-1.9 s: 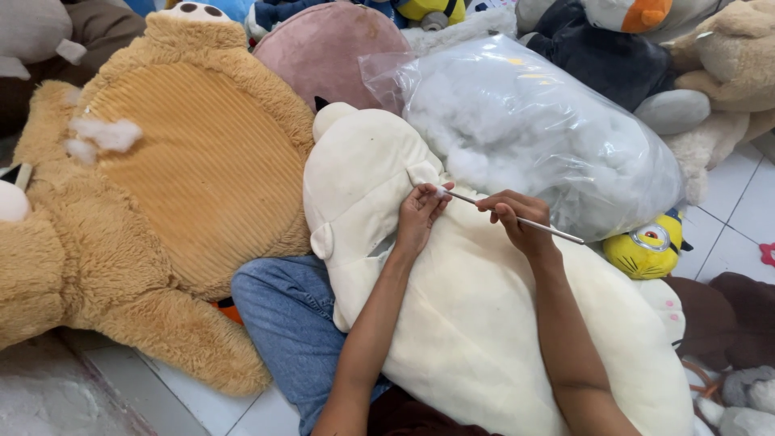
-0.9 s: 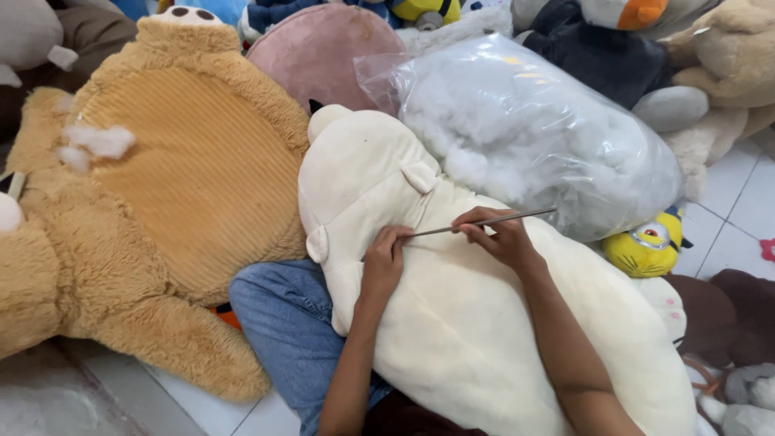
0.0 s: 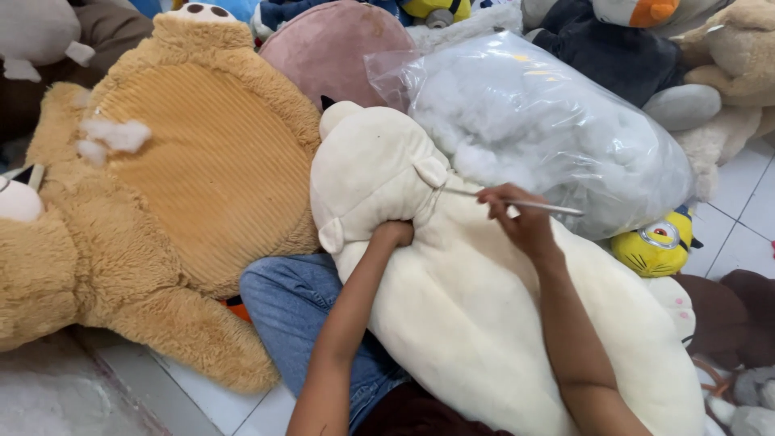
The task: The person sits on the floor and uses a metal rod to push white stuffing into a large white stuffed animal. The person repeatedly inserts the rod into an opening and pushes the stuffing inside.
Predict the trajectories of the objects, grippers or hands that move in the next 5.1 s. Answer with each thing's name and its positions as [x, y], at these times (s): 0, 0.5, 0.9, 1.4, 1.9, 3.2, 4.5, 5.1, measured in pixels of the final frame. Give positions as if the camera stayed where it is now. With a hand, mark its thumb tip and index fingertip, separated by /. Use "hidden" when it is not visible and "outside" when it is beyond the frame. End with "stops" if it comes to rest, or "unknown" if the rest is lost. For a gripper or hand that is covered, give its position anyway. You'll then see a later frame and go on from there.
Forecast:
thin metal rod: [511, 201] [528, 183] [529, 165] [517, 161] [511, 156] [525, 153] [522, 210] [517, 214]
tuft of white stuffing: hidden hidden hidden hidden [513, 184] [454, 176] [448, 177] [449, 188]
left hand: [405, 235]/[406, 238] [409, 224]/[410, 214] [477, 193]/[483, 182] [509, 197]/[506, 194] [514, 211]/[510, 169] [452, 174]/[459, 168] [452, 175]/[458, 156] [453, 195]/[461, 164]
right hand: [487, 199]/[481, 197] [504, 175]/[501, 172] [524, 170]/[519, 176] [530, 181]/[529, 168] [502, 183]/[516, 176] [521, 171]/[531, 159] [485, 189]/[478, 197] [479, 192]/[479, 209]

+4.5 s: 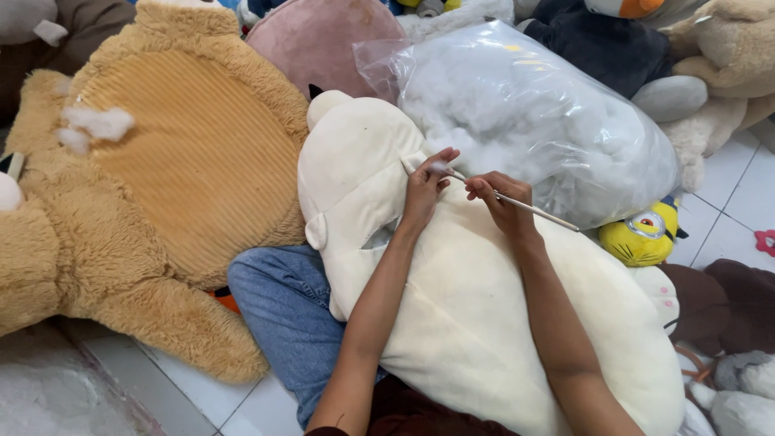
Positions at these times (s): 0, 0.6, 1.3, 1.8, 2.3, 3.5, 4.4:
thin metal rod: [511, 200] [506, 204] [478, 231] [436, 233] [435, 224] [468, 194] [524, 171]
tuft of white stuffing: [438, 168] [440, 179] [416, 219] hidden hidden hidden hidden
tuft of white stuffing: hidden hidden hidden hidden hidden [452, 180] [419, 175]
left hand: [442, 166]/[448, 147] [443, 186]/[451, 155] [424, 220]/[430, 206] [404, 237]/[403, 212] [415, 226]/[398, 242] [454, 191]/[446, 172] [424, 174]/[429, 163]
right hand: [474, 179]/[468, 187] [468, 182]/[468, 200] [434, 225]/[440, 218] [411, 241]/[412, 227] [415, 226]/[417, 225] [453, 195]/[448, 162] [525, 157]/[520, 134]

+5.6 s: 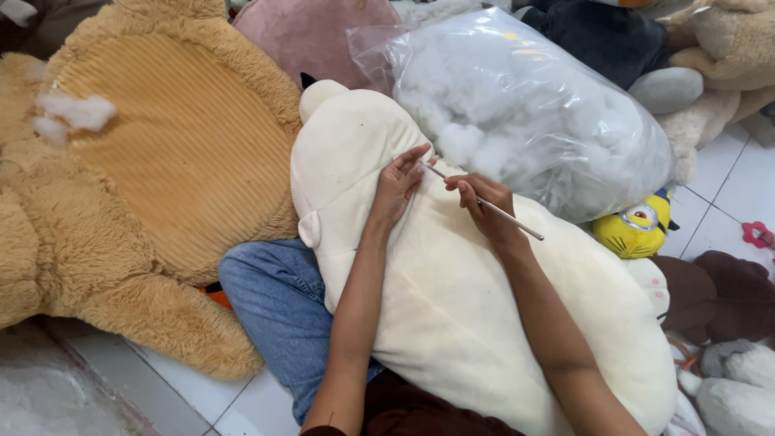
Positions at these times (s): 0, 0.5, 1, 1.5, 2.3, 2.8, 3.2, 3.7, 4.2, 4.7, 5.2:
thin metal rod: [483, 202] [479, 202] [479, 205] [479, 207] [477, 208] [502, 155] [500, 165] [482, 177] [482, 177] [520, 152] [487, 197]
tuft of white stuffing: [418, 168] [421, 163] [401, 216] [397, 217] hidden hidden hidden hidden hidden hidden hidden
tuft of white stuffing: hidden hidden hidden hidden hidden hidden [480, 156] [462, 172] [461, 175] [413, 174] [417, 171]
left hand: [425, 168]/[421, 146] [415, 168]/[424, 150] [395, 216]/[403, 209] [413, 221]/[388, 219] [436, 216]/[404, 209] [428, 225]/[402, 219] [481, 165]/[471, 141] [452, 164]/[457, 165] [470, 177]/[461, 174] [401, 168]/[418, 173] [420, 174]/[419, 156]
right hand: [460, 180]/[448, 185] [454, 183]/[444, 187] [451, 197]/[449, 207] [447, 199]/[448, 208] [455, 194]/[450, 206] [487, 160]/[493, 155] [478, 164]/[492, 166] [462, 183]/[475, 172] [471, 174]/[474, 175] [496, 154]/[512, 152] [484, 183]/[454, 194]

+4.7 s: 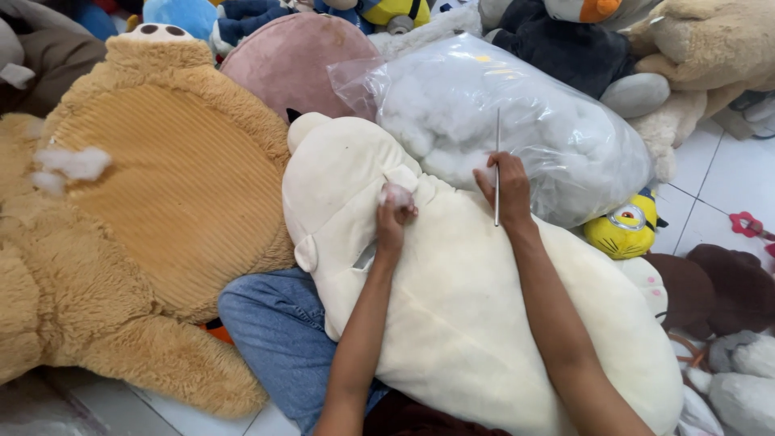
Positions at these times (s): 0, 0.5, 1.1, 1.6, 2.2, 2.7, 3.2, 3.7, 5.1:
thin metal rod: [498, 167] [469, 213] [477, 212] [473, 217] [475, 217] [471, 220] [460, 228] [469, 224] [502, 198]
left hand: [387, 191]/[403, 195] [406, 195]/[403, 179] [395, 188]/[398, 181] [392, 189]/[399, 184] [396, 194]/[402, 189] [406, 203]/[402, 187] [410, 198]/[406, 184] [406, 203]/[410, 197] [390, 237]/[385, 237]
right hand: [475, 170]/[490, 167] [464, 199]/[438, 212] [473, 198]/[448, 215] [467, 205]/[445, 219] [467, 205]/[445, 216] [466, 208]/[443, 220] [449, 218]/[437, 220] [463, 214]/[444, 225] [496, 167]/[504, 181]

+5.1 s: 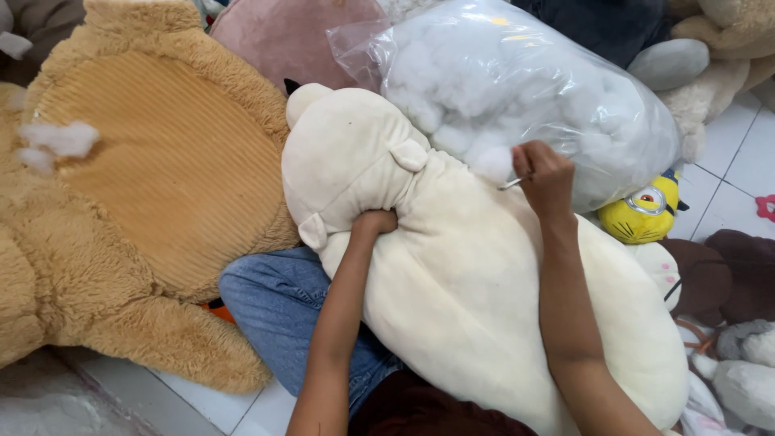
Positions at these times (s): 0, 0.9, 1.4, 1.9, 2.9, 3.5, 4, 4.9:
thin metal rod: [518, 180] [516, 182] [491, 193] [472, 197] [531, 149] [500, 185] [488, 195] [486, 196]
tuft of white stuffing: hidden [494, 168] [471, 179] [452, 180] [423, 183] [420, 175] [420, 179] [416, 181]
left hand: [396, 217]/[391, 216] [410, 204]/[400, 189] [473, 187]/[467, 166] [450, 181]/[446, 179] [420, 189]/[413, 180] [409, 180]/[410, 169] [407, 174]/[412, 169] [418, 185]/[416, 162]
right hand: [514, 146]/[521, 161] [495, 165]/[489, 152] [465, 188]/[477, 170] [463, 194]/[466, 175] [528, 143]/[537, 126] [490, 177]/[475, 180] [475, 189]/[468, 192] [473, 193]/[466, 191]

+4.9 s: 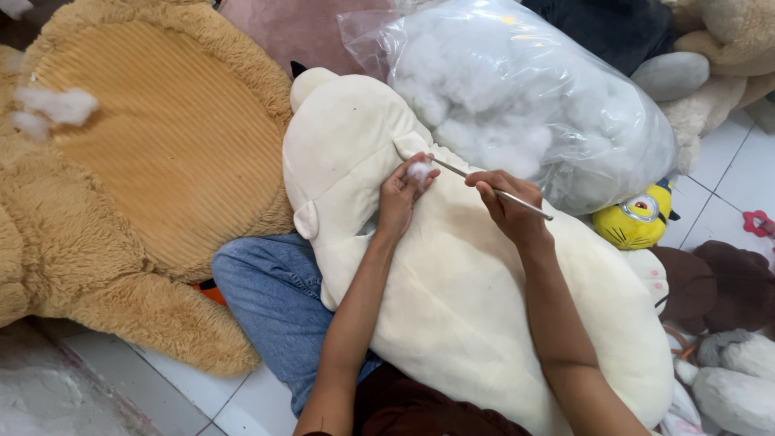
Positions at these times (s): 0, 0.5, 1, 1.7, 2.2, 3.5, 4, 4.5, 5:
thin metal rod: [490, 188] [494, 184] [488, 191] [496, 191] [443, 218] [520, 154] [496, 195] [493, 195] [525, 162]
tuft of white stuffing: [419, 172] [418, 166] [422, 175] [417, 173] [397, 193] hidden hidden hidden hidden
tuft of white stuffing: hidden hidden hidden hidden hidden hidden [462, 176] [461, 184] [416, 180]
left hand: [420, 176]/[420, 152] [418, 176]/[430, 172] [416, 184]/[411, 175] [419, 173]/[413, 170] [389, 205]/[391, 197] [421, 232]/[396, 219] [461, 198]/[450, 163] [453, 192]/[450, 180] [420, 180]/[422, 175]
right hand: [478, 183]/[470, 182] [487, 179]/[473, 180] [472, 186]/[467, 188] [485, 186]/[472, 188] [424, 218]/[423, 216] [512, 167]/[524, 135] [455, 202]/[458, 154] [462, 202]/[454, 169] [507, 176]/[516, 134]

